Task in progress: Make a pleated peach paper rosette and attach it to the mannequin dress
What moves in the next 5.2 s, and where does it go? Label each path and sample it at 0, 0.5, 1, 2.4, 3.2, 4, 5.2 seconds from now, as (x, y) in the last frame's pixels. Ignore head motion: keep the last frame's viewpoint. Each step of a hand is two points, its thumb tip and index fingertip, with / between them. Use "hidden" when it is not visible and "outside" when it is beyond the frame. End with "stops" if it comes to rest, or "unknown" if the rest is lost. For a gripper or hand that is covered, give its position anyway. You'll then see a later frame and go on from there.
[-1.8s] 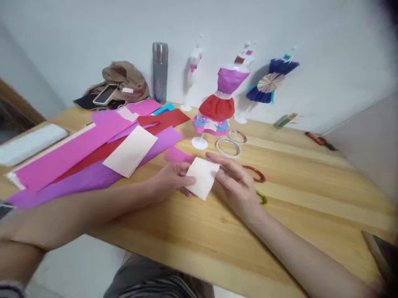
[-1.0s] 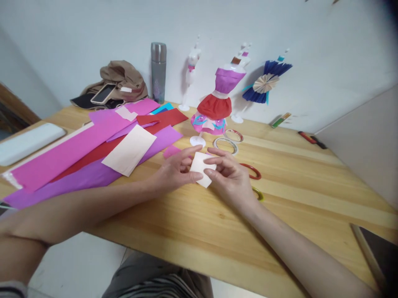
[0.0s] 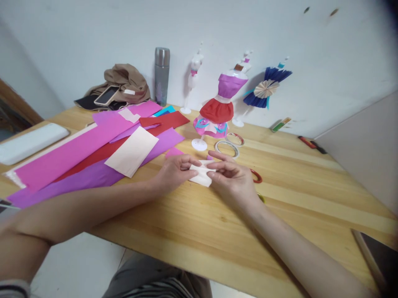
peach paper strip: (203, 173) (201, 174) (201, 176) (203, 165) (201, 166) (200, 167) (198, 168)
left hand: (198, 174)/(200, 166) (201, 173)/(204, 159) (200, 169)/(202, 163) (206, 171)/(199, 172) (201, 175)/(194, 174) unknown
right hand: (206, 172)/(207, 169) (204, 177)/(204, 164) (208, 169)/(206, 167) (213, 174)/(213, 175) (207, 180)/(210, 172) (208, 178)/(210, 178) (205, 177)/(207, 177)

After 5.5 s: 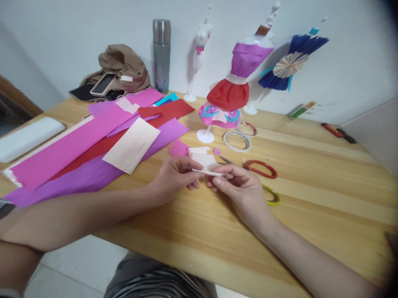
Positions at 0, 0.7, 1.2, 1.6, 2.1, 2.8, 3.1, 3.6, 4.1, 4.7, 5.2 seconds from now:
peach paper strip: (204, 163) (206, 164) (205, 165) (206, 165) (206, 164) (207, 165) (208, 167) (210, 166) (206, 181) (206, 181) (211, 174)
left hand: (207, 176)/(201, 170) (208, 180)/(204, 171) (210, 182)/(205, 172) (208, 178)/(204, 176) (206, 175)/(203, 174) (207, 175)/(205, 173) (207, 174)/(202, 178) (206, 170)/(194, 178) (191, 156)/(187, 169) (192, 156)/(190, 162) (202, 156)/(191, 170)
right hand: (211, 177)/(213, 174) (212, 178)/(213, 177) (210, 178)/(214, 180) (210, 179)/(214, 180) (209, 178)/(217, 181) (217, 173)/(218, 181) (220, 177)/(217, 176) (219, 173)/(226, 172) (213, 180)/(214, 181) (217, 168)/(214, 160) (212, 176)/(212, 157)

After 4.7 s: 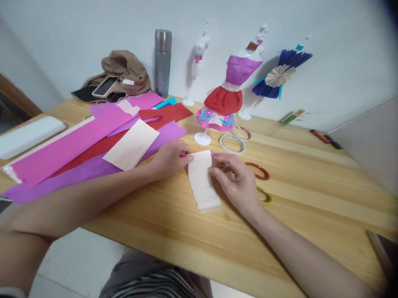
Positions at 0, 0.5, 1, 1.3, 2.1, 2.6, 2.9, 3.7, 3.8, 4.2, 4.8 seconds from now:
peach paper strip: (203, 180) (208, 173) (209, 184) (211, 181) (210, 181) (209, 182) (209, 182) (208, 182) (208, 182) (207, 182) (207, 179)
left hand: (190, 157)/(188, 162) (199, 156)/(189, 169) unknown
right hand: (213, 168)/(211, 161) (208, 175)/(209, 157) (217, 164)/(217, 160) (222, 162)/(224, 164) (219, 171)/(219, 172) (212, 170)/(218, 175) (213, 170)/(219, 175) (214, 171)/(216, 169) (215, 171)/(215, 167) (216, 169)/(213, 171) (212, 172)/(215, 177)

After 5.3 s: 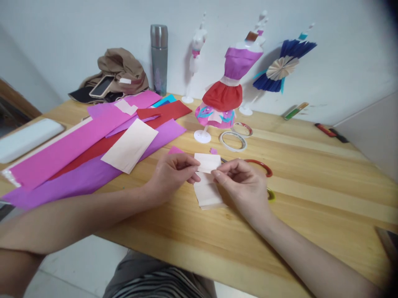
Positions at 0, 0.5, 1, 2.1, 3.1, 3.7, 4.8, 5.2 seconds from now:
peach paper strip: (207, 179) (206, 178) (206, 180) (204, 177) (204, 173) (203, 163) (206, 166) (200, 163)
left hand: (198, 167)/(199, 166) (196, 167)/(201, 166) (193, 164)/(199, 166) (197, 167)/(198, 166) (199, 160)/(196, 147) (188, 157)/(190, 151) (199, 171)/(193, 181) (187, 157)/(188, 158)
right hand: (211, 171)/(217, 174) (214, 170)/(209, 167) (215, 170)/(210, 171) (211, 170)/(213, 174) (219, 164)/(223, 160) (218, 169)/(219, 165) stops

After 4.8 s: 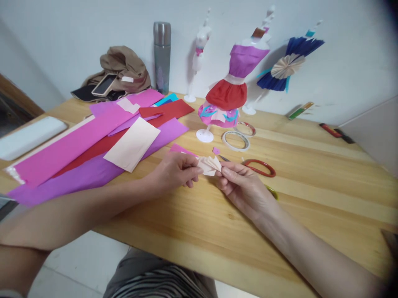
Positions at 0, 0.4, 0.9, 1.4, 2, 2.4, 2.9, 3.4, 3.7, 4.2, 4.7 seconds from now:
left hand: (202, 170)/(196, 180) (189, 156)/(190, 157) (209, 176)/(197, 169) (209, 179)/(203, 157) (206, 174)/(207, 167) (201, 171)/(204, 166) (197, 166)/(203, 168) (197, 168)/(201, 168) (201, 171)/(198, 167) (204, 176)/(202, 168) (207, 180)/(206, 172)
right hand: (219, 169)/(221, 166) (221, 169)/(222, 166) (221, 171)/(223, 168) (215, 175)/(215, 171) (215, 175)/(215, 172) (218, 173)/(214, 171) (218, 172)/(213, 169) (217, 172)/(216, 176) (215, 173)/(215, 177) (215, 174)/(217, 180) (215, 176)/(216, 184)

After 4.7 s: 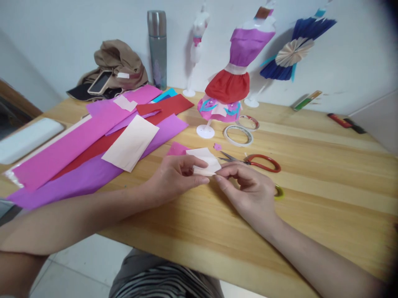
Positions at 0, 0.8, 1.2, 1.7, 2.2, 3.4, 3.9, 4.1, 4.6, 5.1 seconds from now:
left hand: (208, 178)/(207, 170) (205, 179)/(203, 175) (206, 179)/(203, 176) (209, 181)/(205, 180) (206, 181)/(205, 179) (205, 179)/(205, 180) (214, 177)/(208, 175) (210, 172)/(206, 172) (210, 175)/(206, 174) (208, 177)/(203, 175)
right hand: (217, 174)/(218, 182) (215, 176)/(215, 183) (211, 180)/(212, 174) (210, 179)/(213, 183) (214, 176)/(218, 183) (215, 176)/(217, 180) (215, 175)/(217, 178) (209, 179)/(212, 177) (213, 176)/(218, 176) (213, 176)/(221, 181)

